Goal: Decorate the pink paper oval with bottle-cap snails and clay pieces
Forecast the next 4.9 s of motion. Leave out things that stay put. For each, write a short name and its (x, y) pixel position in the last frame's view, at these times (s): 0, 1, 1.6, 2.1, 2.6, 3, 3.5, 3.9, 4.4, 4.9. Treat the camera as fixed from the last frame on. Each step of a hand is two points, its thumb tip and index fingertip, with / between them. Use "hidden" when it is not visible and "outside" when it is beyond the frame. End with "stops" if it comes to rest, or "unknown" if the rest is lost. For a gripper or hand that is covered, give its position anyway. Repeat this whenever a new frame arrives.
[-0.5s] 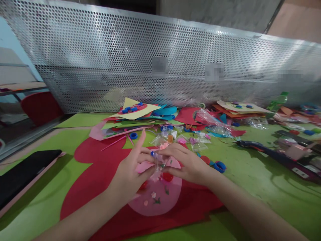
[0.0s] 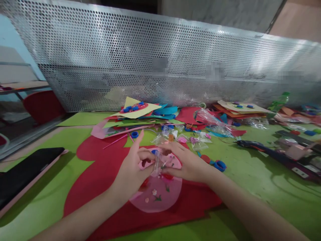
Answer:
small clear plastic bag: (160, 163) (184, 140) hidden hidden hidden hidden hidden hidden hidden hidden
left hand: (157, 162)/(142, 132) (157, 153)/(146, 137) (156, 151)/(154, 159) (158, 159)/(161, 160) (160, 161)/(164, 153) (156, 158)/(146, 137) (165, 171)/(161, 147) (162, 168)/(157, 141) (160, 161)/(168, 156) (164, 167)/(172, 173)
right hand: (164, 171)/(156, 149) (185, 141)/(188, 135) (177, 143)/(176, 134) (161, 167)/(156, 151) (163, 166)/(160, 155) (165, 165)/(165, 161) (163, 176)/(160, 158) (168, 176)/(161, 152) (168, 172)/(164, 148) (170, 177)/(163, 154)

